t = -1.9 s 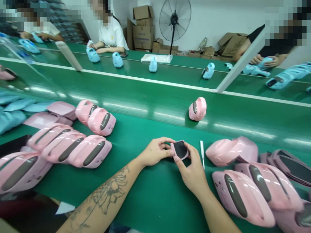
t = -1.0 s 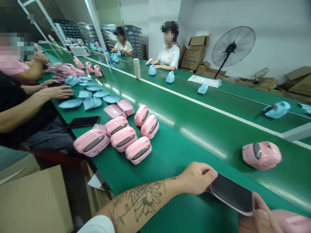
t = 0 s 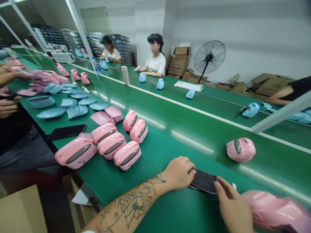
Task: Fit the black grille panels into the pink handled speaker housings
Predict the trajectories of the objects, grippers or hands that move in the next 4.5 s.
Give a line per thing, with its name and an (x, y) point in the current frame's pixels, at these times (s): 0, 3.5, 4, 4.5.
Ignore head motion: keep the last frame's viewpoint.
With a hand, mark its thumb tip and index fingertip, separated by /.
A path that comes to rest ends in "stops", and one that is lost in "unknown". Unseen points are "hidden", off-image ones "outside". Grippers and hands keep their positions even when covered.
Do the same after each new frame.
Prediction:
black grille panel with pink rim: (203, 181) (207, 181) (240, 194) (209, 167)
stack of pink-rimmed black panels: (102, 118) (158, 162) (198, 177) (199, 177)
left hand: (199, 174)/(198, 174) (184, 175)/(186, 170) (202, 181)/(212, 184) (187, 141)/(189, 144)
right hand: (219, 184)/(218, 181) (218, 181)/(218, 173) (250, 194)/(245, 183) (219, 167)/(215, 159)

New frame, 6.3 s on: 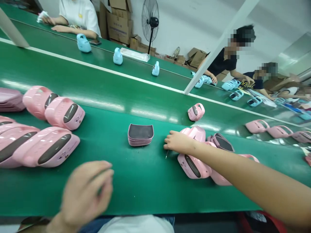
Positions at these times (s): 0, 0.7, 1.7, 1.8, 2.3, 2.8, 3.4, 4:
small white screwdriver: (167, 153) (221, 134) (164, 166) (160, 172) (160, 170) (165, 174) (165, 176) (153, 168)
pink handled speaker housing: (193, 165) (198, 164) (127, 168) (126, 168) (132, 168) (142, 168) (143, 170) (129, 172)
left hand: (105, 181)/(109, 175) (187, 166)/(201, 149) (116, 152)/(127, 153) (114, 152)/(127, 153) (119, 155)/(136, 155) (134, 171)/(140, 153) (139, 176)/(140, 154) (127, 193)/(124, 162)
right hand: (169, 152)/(169, 148) (219, 135)/(209, 128) (152, 166)/(150, 155) (146, 173)/(145, 160) (148, 173)/(149, 159) (161, 164)/(152, 161) (161, 166)/(151, 167) (158, 172)/(149, 166)

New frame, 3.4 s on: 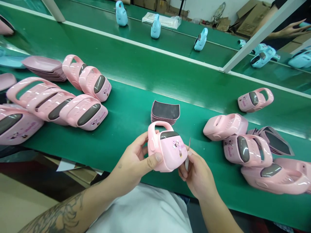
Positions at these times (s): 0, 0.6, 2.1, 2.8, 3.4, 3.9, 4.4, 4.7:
small white screwdriver: (187, 160) (175, 148) (171, 158) (194, 162) (199, 162) (197, 154) (195, 148) (194, 144)
pink handled speaker housing: (167, 148) (149, 147) (145, 155) (149, 157) (153, 159) (159, 159) (156, 150) (158, 149)
left hand: (164, 153)/(164, 132) (148, 165)/(145, 136) (139, 146)/(146, 142) (146, 145)/(148, 144) (153, 145)/(154, 146) (160, 138)/(160, 141) (153, 130)/(156, 137) (163, 129)/(169, 136)
right hand: (185, 149)/(173, 148) (180, 154)/(170, 146) (178, 167)/(167, 156) (156, 175)/(176, 168) (161, 179)/(181, 172) (169, 178)/(188, 169) (190, 146)/(189, 137) (157, 173)/(166, 145)

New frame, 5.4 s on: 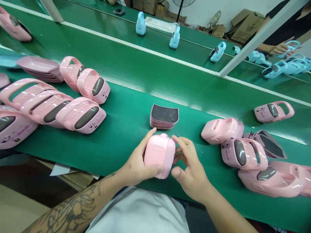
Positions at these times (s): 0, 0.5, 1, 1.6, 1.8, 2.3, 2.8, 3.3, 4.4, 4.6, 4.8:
pink handled speaker housing: (160, 155) (159, 160) (160, 167) (155, 163) (156, 163) (153, 163) (153, 165) (153, 167) (151, 171) (151, 171) (152, 165)
left hand: (164, 168)/(155, 130) (167, 165)/(166, 142) (166, 172)/(168, 149) (156, 164)/(160, 146) (156, 165)/(158, 145) (156, 169)/(157, 143) (159, 169)/(157, 146) (163, 169)/(155, 145) (163, 173)/(159, 152) (163, 170)/(158, 150) (163, 153)/(158, 145)
right hand: (168, 177)/(172, 138) (156, 186)/(171, 141) (157, 188)/(168, 149) (155, 192)/(170, 145) (152, 190)/(169, 144) (152, 188)/(164, 143) (154, 189)/(162, 144) (155, 183)/(162, 150) (154, 186)/(161, 162) (155, 184)/(160, 161) (155, 186)/(161, 147)

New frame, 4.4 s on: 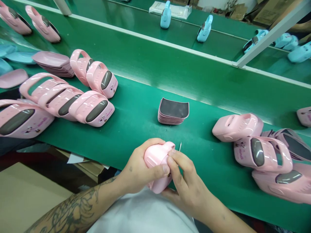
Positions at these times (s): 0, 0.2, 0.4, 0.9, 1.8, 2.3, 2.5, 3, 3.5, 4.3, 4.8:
pink handled speaker housing: (159, 166) (160, 165) (161, 159) (167, 148) (166, 147) (160, 141) (167, 124) (178, 139) (174, 145) (172, 154) (173, 152)
left hand: (173, 168)/(168, 146) (172, 166)/(167, 145) (172, 148)/(166, 140) (179, 156)/(172, 132) (176, 150)/(170, 132) (167, 152)/(150, 118) (183, 155)/(140, 97) (168, 146)/(170, 120) (171, 157)/(168, 127) (174, 164)/(164, 131) (174, 166)/(167, 133)
right hand: (161, 180)/(171, 158) (162, 178)/(170, 156) (163, 179)/(170, 142) (166, 166)/(177, 130) (165, 166)/(173, 127) (184, 165)/(196, 130) (209, 160)/(173, 124) (190, 162)/(186, 128) (189, 158)/(181, 136) (185, 162)/(180, 140) (182, 169)/(181, 141)

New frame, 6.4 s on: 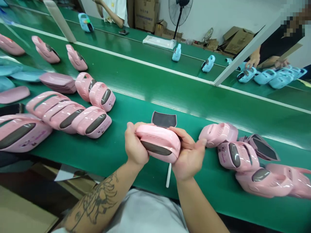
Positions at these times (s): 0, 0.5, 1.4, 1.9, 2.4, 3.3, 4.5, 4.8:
black grille panel with pink rim: (164, 119) (164, 119) (164, 119) (164, 119) (159, 121) (160, 115) (202, 106) (198, 98)
pink handled speaker housing: (158, 143) (157, 145) (174, 142) (183, 92) (188, 98) stops
pink handled speaker housing: (77, 59) (77, 59) (77, 59) (77, 59) (77, 59) (77, 59) (101, 54) (154, 66)
left hand: (128, 119)/(150, 127) (136, 123)/(149, 129) (182, 162)/(168, 125) (155, 107)/(156, 105) (157, 111)/(162, 116) (151, 105)/(154, 113) (107, 40)/(104, 41) (154, 46)/(146, 61)
right hand: (200, 138)/(168, 131) (197, 151)/(170, 131) (195, 137)/(179, 133) (183, 87)/(187, 88) (179, 96)/(182, 97) (172, 109)/(174, 113) (213, 102)/(197, 97) (217, 96)/(198, 89)

